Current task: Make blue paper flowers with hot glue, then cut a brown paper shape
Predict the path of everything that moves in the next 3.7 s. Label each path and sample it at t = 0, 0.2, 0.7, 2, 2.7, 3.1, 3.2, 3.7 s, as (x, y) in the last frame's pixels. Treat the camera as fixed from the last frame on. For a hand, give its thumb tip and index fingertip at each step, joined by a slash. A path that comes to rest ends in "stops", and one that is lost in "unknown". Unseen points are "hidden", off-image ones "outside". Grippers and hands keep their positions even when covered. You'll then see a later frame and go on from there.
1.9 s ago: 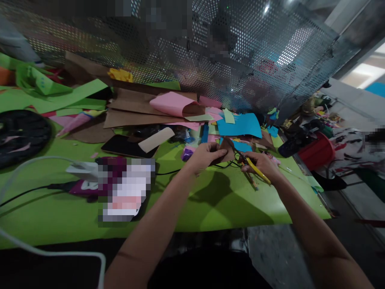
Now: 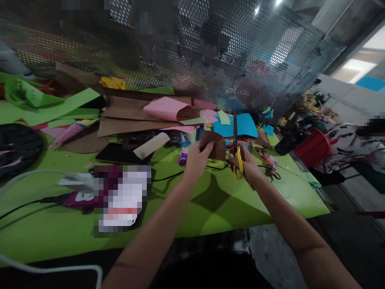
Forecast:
yellow-handled scissors: (236, 149) (235, 152) (233, 156) (235, 156) (241, 158) (242, 143) (239, 142) (235, 141)
right hand: (226, 156)/(228, 148) (229, 161)/(227, 155) (227, 163)/(226, 160) (228, 165)/(229, 163) (232, 168)/(236, 165) (237, 152)/(238, 146) (238, 150)/(237, 143) (236, 143)/(232, 136)

